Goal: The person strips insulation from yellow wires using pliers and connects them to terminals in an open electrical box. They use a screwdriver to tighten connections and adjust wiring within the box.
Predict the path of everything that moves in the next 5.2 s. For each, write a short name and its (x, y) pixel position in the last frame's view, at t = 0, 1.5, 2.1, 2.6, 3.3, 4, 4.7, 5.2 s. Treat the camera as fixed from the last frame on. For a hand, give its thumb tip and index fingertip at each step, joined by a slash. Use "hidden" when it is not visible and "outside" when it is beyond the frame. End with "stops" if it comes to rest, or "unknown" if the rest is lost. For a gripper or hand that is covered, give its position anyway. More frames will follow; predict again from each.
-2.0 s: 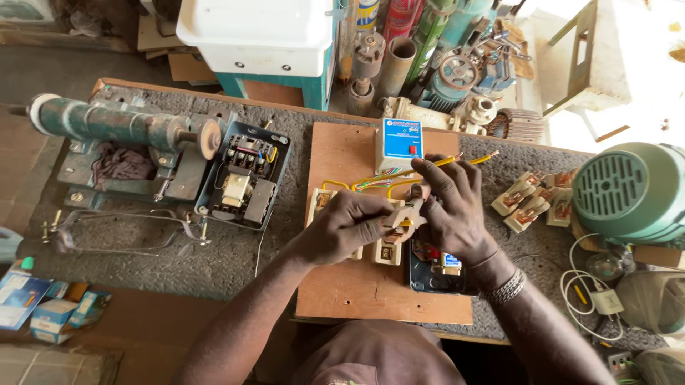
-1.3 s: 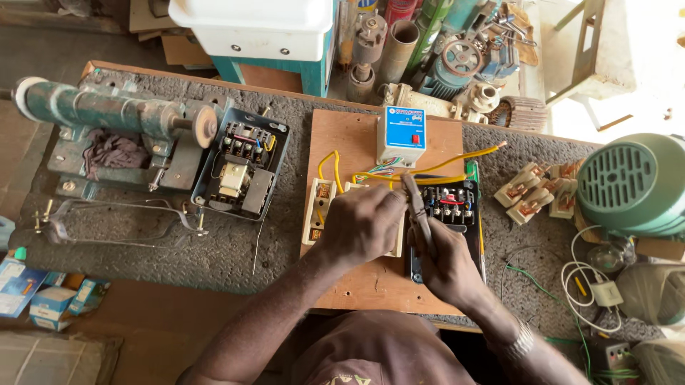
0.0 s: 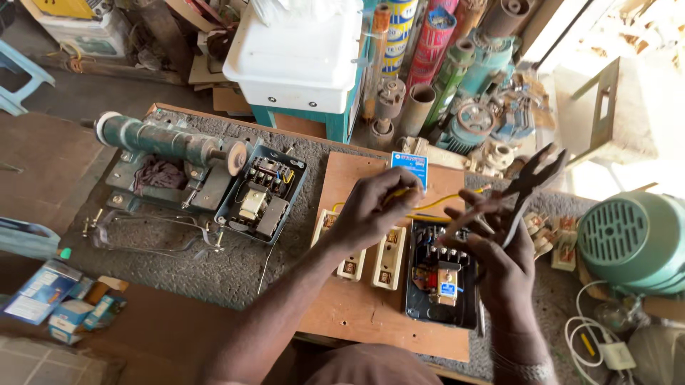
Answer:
metal pliers with a pink grip: (514, 198) (502, 255) (502, 255) (502, 255) (502, 255) (502, 255) (486, 260) (518, 262)
yellow wire with stripped end: (345, 205) (360, 221) (353, 215) (367, 201) (370, 204) (368, 204) (372, 209) (350, 182)
left hand: (418, 197)/(413, 202) (406, 259)/(411, 259) (402, 244)/(407, 242) (411, 235)/(415, 233) (416, 239)/(415, 241) (419, 243)/(415, 238) (417, 270)/(416, 268) (397, 207)/(403, 205)
right hand: (476, 238)/(480, 199) (425, 263)/(426, 262) (423, 255)/(426, 256) (427, 245)/(433, 246) (442, 248)/(434, 240) (434, 238)/(423, 243) (489, 293)/(495, 267) (513, 310)/(501, 286)

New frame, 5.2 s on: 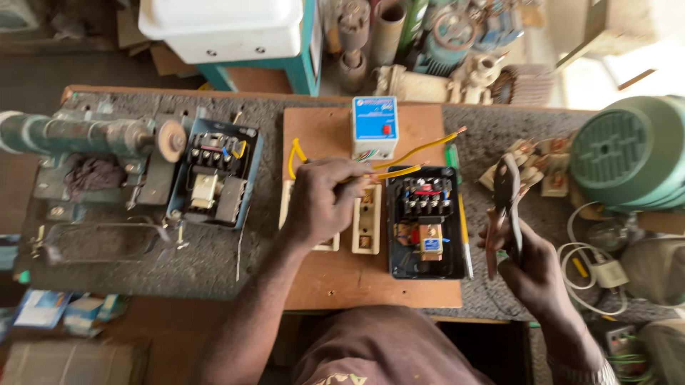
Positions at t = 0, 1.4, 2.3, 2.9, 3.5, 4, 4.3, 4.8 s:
metal pliers with a pink grip: (505, 209) (438, 221) (429, 220) (424, 222) (416, 233) (422, 217) (409, 233) (425, 218)
left hand: (362, 177)/(368, 173) (372, 192)/(378, 187) (366, 183)/(374, 179) (366, 187)/(376, 184) (362, 179)/(370, 177) (365, 185)/(372, 183) (369, 187)/(376, 186) (365, 185)/(370, 181)
right hand: (504, 258)/(490, 236) (454, 249)/(443, 220) (445, 253)/(433, 223) (446, 248)/(425, 218) (432, 274)/(421, 262) (445, 238)/(432, 209) (428, 275)/(411, 251) (442, 247)/(431, 216)

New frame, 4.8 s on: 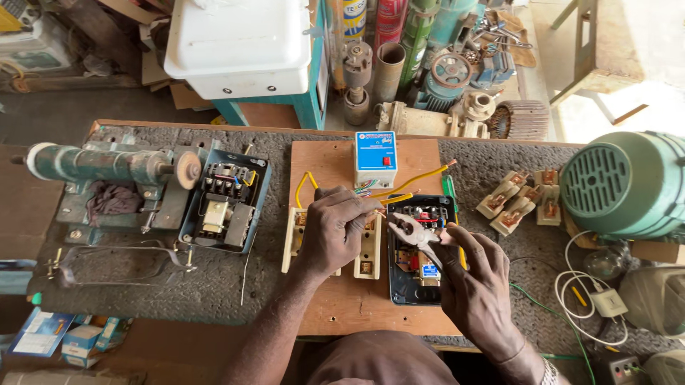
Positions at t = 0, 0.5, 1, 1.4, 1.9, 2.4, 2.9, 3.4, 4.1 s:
metal pliers with a pink grip: (428, 242) (413, 250) (420, 245) (432, 246) (424, 282) (422, 261) (420, 279) (420, 266) (428, 258)
left hand: (371, 210)/(376, 207) (371, 209)/(379, 206) (366, 211)/(368, 210) (369, 231)/(371, 231) (363, 243)/(366, 249) stops
right hand: (445, 270)/(434, 240) (429, 292)/(427, 288) (432, 287)/(420, 261) (452, 266)/(445, 241) (454, 320)/(429, 304) (439, 284)/(433, 255) (445, 331)/(424, 303) (442, 290)/(432, 260) (436, 285)/(435, 251)

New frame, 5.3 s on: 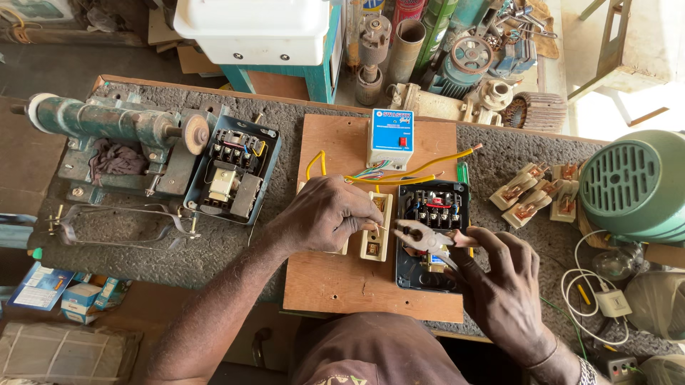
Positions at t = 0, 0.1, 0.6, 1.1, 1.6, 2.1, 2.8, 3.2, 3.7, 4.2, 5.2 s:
metal pliers with a pink grip: (441, 243) (438, 245) (425, 255) (432, 238) (431, 239) (427, 258) (432, 230) (423, 243) (428, 225) (422, 225) (406, 221)
yellow wire with stripped end: (323, 168) (323, 168) (322, 167) (320, 162) (319, 164) (321, 162) (318, 157) (319, 159) (313, 157) (310, 159) (305, 155)
left hand: (374, 225)/(378, 222) (374, 223)/(378, 222) (372, 222)/(380, 222) (369, 215)/(372, 214) (370, 217)/(374, 214) (374, 216)/(377, 217) (363, 208)/(371, 206) (368, 208)/(374, 211) (363, 193)/(367, 192) (366, 195)/(371, 191) (354, 186)/(358, 181)
right hand: (445, 276)/(448, 242) (447, 276)/(449, 242) (443, 286)/(440, 268) (440, 275)/(438, 239) (448, 265)/(443, 235) (445, 291)/(428, 282) (446, 257)/(444, 226) (437, 272)/(427, 261) (434, 261)/(435, 229) (428, 253)/(431, 229) (409, 249)/(412, 222)

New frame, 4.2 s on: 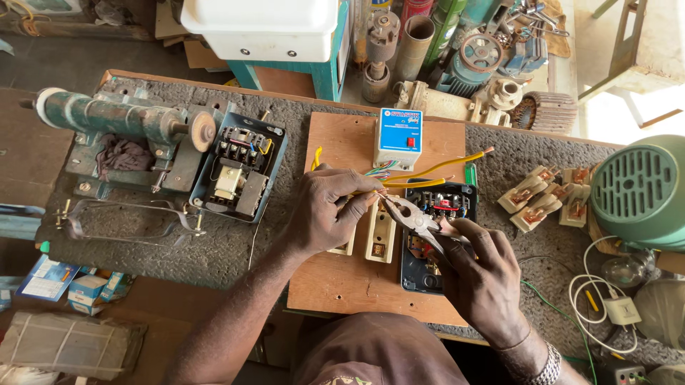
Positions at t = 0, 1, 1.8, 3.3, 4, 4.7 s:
metal pliers with a pink grip: (430, 227) (414, 223) (386, 235) (477, 212) (460, 192) (473, 198)
yellow wire with stripped end: (318, 158) (314, 153) (315, 143) (349, 167) stops
yellow wire with stripped end: (401, 185) (401, 185) (401, 185) (366, 212) (352, 215) (349, 211)
left hand: (374, 195)/(379, 191) (362, 186)/(367, 182) (326, 158)/(331, 172) (413, 251)/(409, 246) (397, 242)/(397, 241) (405, 222)/(400, 225)
right hand: (436, 255)/(439, 231) (417, 250)/(420, 224) (399, 276)/(384, 261) (436, 252)/(435, 242) (421, 236)/(425, 233) (426, 226)/(430, 225)

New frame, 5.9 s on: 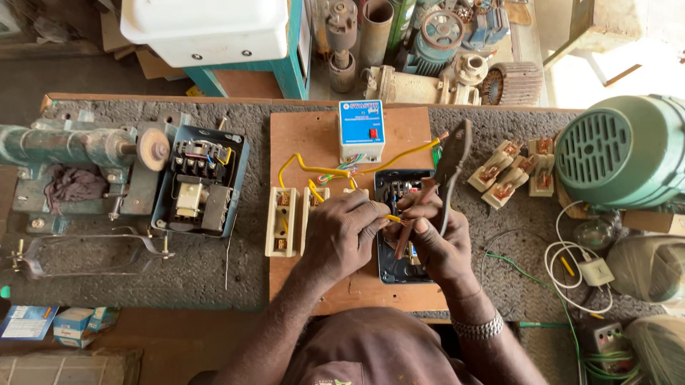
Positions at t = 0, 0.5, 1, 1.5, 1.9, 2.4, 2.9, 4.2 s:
metal pliers with a pink grip: (443, 179) (426, 177) (420, 178) (423, 183) (425, 187) (418, 186) (449, 176) (446, 170)
right hand: (420, 223)/(408, 216) (411, 221)/(399, 219) (407, 225)/(396, 225) (410, 234)/(396, 227) (409, 237)/(396, 229) (407, 232)/(397, 234) (415, 211)/(409, 198) (419, 212)/(410, 200)

